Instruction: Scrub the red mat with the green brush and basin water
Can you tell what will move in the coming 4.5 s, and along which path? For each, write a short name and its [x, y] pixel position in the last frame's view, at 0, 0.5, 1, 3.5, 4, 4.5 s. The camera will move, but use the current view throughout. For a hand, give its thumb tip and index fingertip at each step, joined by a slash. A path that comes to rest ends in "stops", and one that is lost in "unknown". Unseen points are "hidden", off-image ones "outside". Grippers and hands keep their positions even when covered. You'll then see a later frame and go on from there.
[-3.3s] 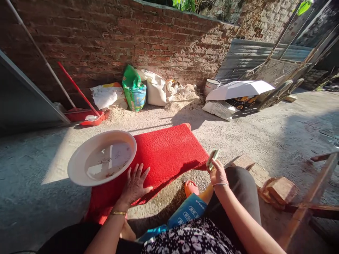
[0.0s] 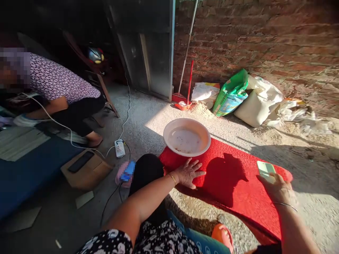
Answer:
pale green scrub brush: [267, 172] hidden hidden hidden hidden [240, 177]
left hand: [194, 189]/[204, 173] [193, 186]/[205, 173] [195, 189]/[203, 173] [198, 189]/[205, 174] [196, 180]/[204, 173] [194, 186]/[203, 171]

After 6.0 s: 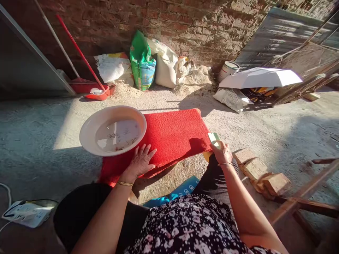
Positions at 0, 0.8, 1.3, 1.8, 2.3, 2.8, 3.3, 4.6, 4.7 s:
pale green scrub brush: [215, 140] [180, 142] [184, 136] [164, 144] [152, 126] [170, 118] [163, 114] [216, 124] [214, 125]
left hand: [151, 165]/[155, 150] [153, 165]/[153, 166] [158, 182]/[158, 178] unknown
right hand: [209, 144]/[212, 142] [185, 148]/[187, 143] [180, 142]/[183, 138] [166, 151]/[166, 145] [150, 131]/[154, 129] [167, 121]/[172, 119] [162, 119]/[165, 115] [210, 125]/[214, 127] unknown

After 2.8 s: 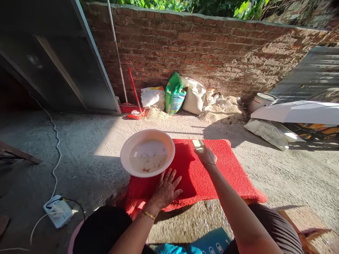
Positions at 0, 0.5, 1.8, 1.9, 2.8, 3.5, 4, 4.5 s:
pale green scrub brush: [199, 146] [191, 140] [255, 163] [253, 163] [232, 166] [242, 196] [187, 186] [181, 182]
left hand: [181, 191]/[181, 177] [178, 190]/[180, 178] [179, 188]/[181, 177] [179, 188]/[181, 177] [179, 187]/[181, 180] [180, 186]/[181, 179] [191, 226]/[188, 228] [192, 232]/[188, 232]
right hand: [195, 149]/[200, 147] [190, 145]/[193, 141] [246, 162]/[252, 165] unknown

